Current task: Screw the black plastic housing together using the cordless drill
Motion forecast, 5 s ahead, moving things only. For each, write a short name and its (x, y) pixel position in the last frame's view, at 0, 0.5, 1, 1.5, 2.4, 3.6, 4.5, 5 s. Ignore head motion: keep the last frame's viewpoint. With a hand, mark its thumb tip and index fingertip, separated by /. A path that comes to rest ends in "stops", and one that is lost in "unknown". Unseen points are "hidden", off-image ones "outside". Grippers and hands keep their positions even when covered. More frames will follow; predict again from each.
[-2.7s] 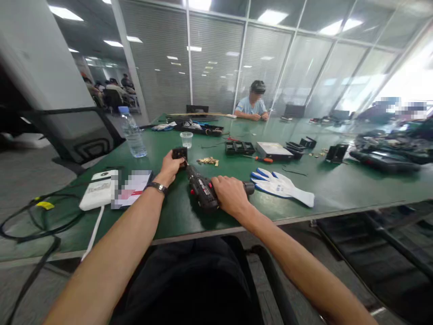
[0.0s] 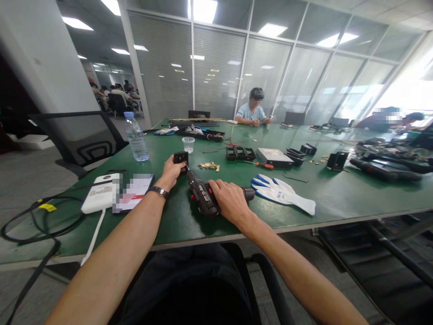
right hand: (217, 196)/(211, 185) (215, 197)/(204, 181) (216, 196)/(204, 180) (216, 194)/(202, 179) (213, 198)/(201, 175) (215, 197)/(205, 177) stops

